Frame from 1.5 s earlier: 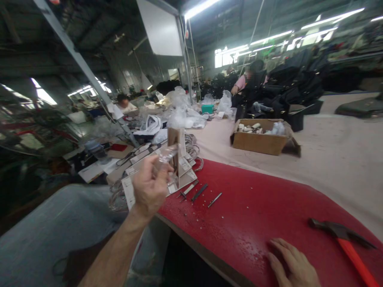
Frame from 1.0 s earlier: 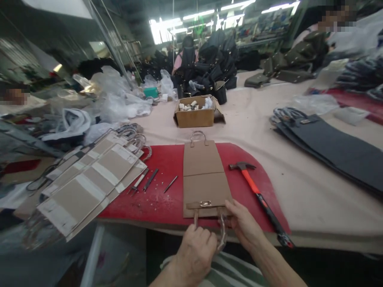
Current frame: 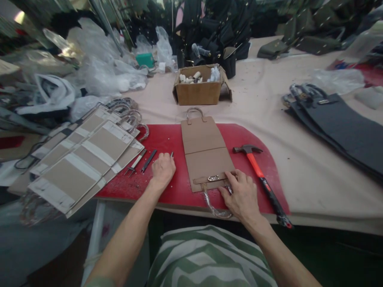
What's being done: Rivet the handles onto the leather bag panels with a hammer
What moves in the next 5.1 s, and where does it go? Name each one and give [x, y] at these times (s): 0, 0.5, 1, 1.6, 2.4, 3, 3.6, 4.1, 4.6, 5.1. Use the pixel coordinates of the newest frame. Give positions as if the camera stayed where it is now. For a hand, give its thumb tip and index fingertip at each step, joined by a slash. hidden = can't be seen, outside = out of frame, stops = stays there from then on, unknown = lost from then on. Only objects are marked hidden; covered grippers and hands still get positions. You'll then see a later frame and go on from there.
tan leather bag panel with handles: [206, 154] [206, 151] [206, 151] [206, 151] [206, 152] [205, 152] [204, 144] [206, 152] stops
two-pronged metal punch: [137, 161] [137, 161] [137, 161] [154, 157] [155, 163] [179, 163] [178, 161] [179, 160] [179, 162] [174, 162]
flat black metal punch: [148, 160] [148, 160] [148, 160] [158, 156] stops
left hand: [172, 159]/[169, 161] [164, 160]/[163, 159] [152, 161]/[141, 160] [157, 160]/[152, 166] [157, 164]/[160, 164] [189, 168]/[189, 165] [185, 163]/[185, 163] [187, 163]/[188, 162] [187, 166]/[189, 164] [182, 167]/[184, 165]
right hand: [223, 186]/[226, 173] [223, 183]/[225, 173] [223, 183]/[225, 173] [225, 185]/[230, 174] [226, 184]/[234, 176] [227, 182]/[236, 172] [231, 182]/[217, 178] [199, 184]/[200, 186] [199, 183]/[200, 187] [201, 186]/[201, 174]

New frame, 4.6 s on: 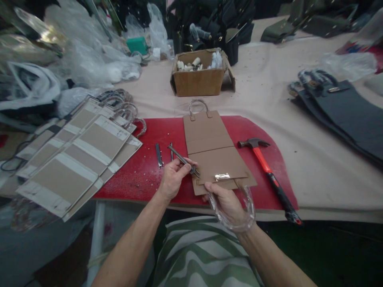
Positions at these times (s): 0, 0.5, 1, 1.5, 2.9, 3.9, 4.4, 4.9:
claw hammer with red and black handle: [267, 170] [267, 170] [267, 170] [267, 170] [267, 170] [268, 170] [297, 158] [253, 202]
two-pronged metal punch: [183, 160] [177, 162] [179, 163] [181, 164] [187, 164] [198, 177] stops
left hand: [192, 164]/[193, 162] [187, 166]/[189, 164] [190, 170]/[192, 166] [192, 170]/[194, 166] [192, 173]/[196, 168] [199, 183]/[203, 176] stops
right hand: [205, 182]/[206, 187] [208, 186]/[207, 173] [205, 185]/[205, 174] [206, 185]/[203, 178] unknown

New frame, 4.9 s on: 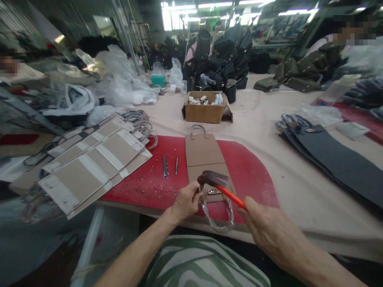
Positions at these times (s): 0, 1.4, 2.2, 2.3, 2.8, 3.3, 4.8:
claw hammer with red and black handle: [239, 203] [260, 195] stops
two-pronged metal punch: [200, 186] [198, 175] [204, 170] [204, 169] [206, 169] [207, 168] [213, 174]
left hand: [197, 192]/[202, 188] [205, 182]/[206, 179] [212, 177]/[212, 175] [212, 177]/[212, 175] [214, 177]/[214, 175] [213, 177]/[215, 175] [216, 184]/[218, 180]
right hand: [246, 207]/[252, 216] [224, 188]/[225, 190] [220, 191]/[219, 196] [219, 190]/[219, 195] [220, 189]/[217, 193] [219, 193]/[216, 196] [219, 195]/[220, 200]

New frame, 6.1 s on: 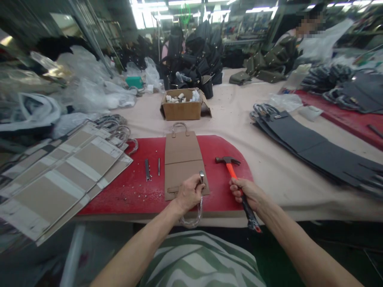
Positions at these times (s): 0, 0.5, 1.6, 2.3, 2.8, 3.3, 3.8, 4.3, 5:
two-pronged metal punch: [202, 177] [203, 179] [187, 171] [129, 172] stops
left hand: [202, 185]/[204, 183] [202, 185]/[205, 184] [193, 175]/[195, 173] [156, 176]/[155, 177] [174, 192]/[177, 193] [178, 191]/[179, 192] [168, 197]/[176, 199] [175, 195]/[183, 192] [151, 169]/[146, 174]
right hand: [231, 181]/[232, 183] [243, 188]/[252, 198] [205, 189]/[203, 181] [206, 188]/[204, 179] [196, 187]/[196, 188] [199, 187]/[196, 189] [203, 190]/[198, 197] [207, 187]/[199, 183] [207, 186]/[200, 183]

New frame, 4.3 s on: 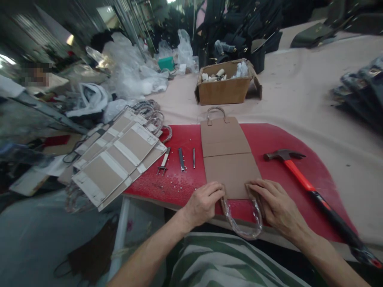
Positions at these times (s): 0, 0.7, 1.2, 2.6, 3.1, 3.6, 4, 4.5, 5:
tan leather bag panel with handles: [227, 155] [227, 155] [227, 155] [227, 155] [233, 167] [232, 175] [233, 175] [233, 170] [231, 169]
flat black metal punch: [182, 159] [182, 159] [202, 171] [221, 179] [221, 193] [221, 199] [220, 197] [216, 192] [214, 191]
left hand: [215, 196]/[225, 195] [185, 161]/[180, 165] [205, 168]/[199, 164] [224, 182]/[221, 178] [224, 196]/[220, 191] [225, 201]/[220, 196] [225, 199]/[219, 194] [221, 193]/[214, 187] [218, 193]/[213, 187]
right hand: [259, 195]/[247, 187] [258, 193]/[248, 188] [258, 194]/[247, 188] [261, 195]/[250, 190] [280, 233]/[275, 224] [249, 239]/[237, 235] [236, 226]/[231, 247] [237, 221]/[234, 242] [234, 220]/[231, 239]

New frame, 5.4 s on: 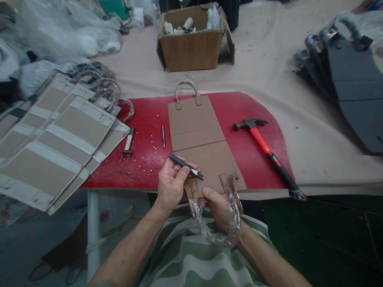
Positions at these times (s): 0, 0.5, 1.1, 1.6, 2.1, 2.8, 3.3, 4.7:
tan leather bag panel with handles: [200, 145] [197, 144] [195, 144] [196, 144] [195, 143] [195, 144] [191, 135] [191, 136]
claw hammer with red and black handle: [268, 151] [268, 151] [268, 151] [268, 151] [268, 151] [268, 151] [268, 151] [263, 159]
flat black metal punch: [186, 166] [183, 167] [180, 168] [180, 167] [180, 168] [181, 169] [182, 158] [189, 166]
left hand: [189, 165]/[184, 162] [185, 166]/[180, 163] [183, 170]/[179, 164] [183, 168]/[180, 163] [183, 171]/[179, 165] [186, 171]/[181, 165] [186, 162]/[185, 156] [192, 171]/[195, 165]
right hand: [204, 187]/[205, 207] [204, 190]/[204, 207] [201, 187]/[201, 206] [202, 187]/[201, 206] [201, 187]/[200, 205] [200, 185]/[200, 205] [192, 184]/[189, 183] [256, 155]/[254, 155]

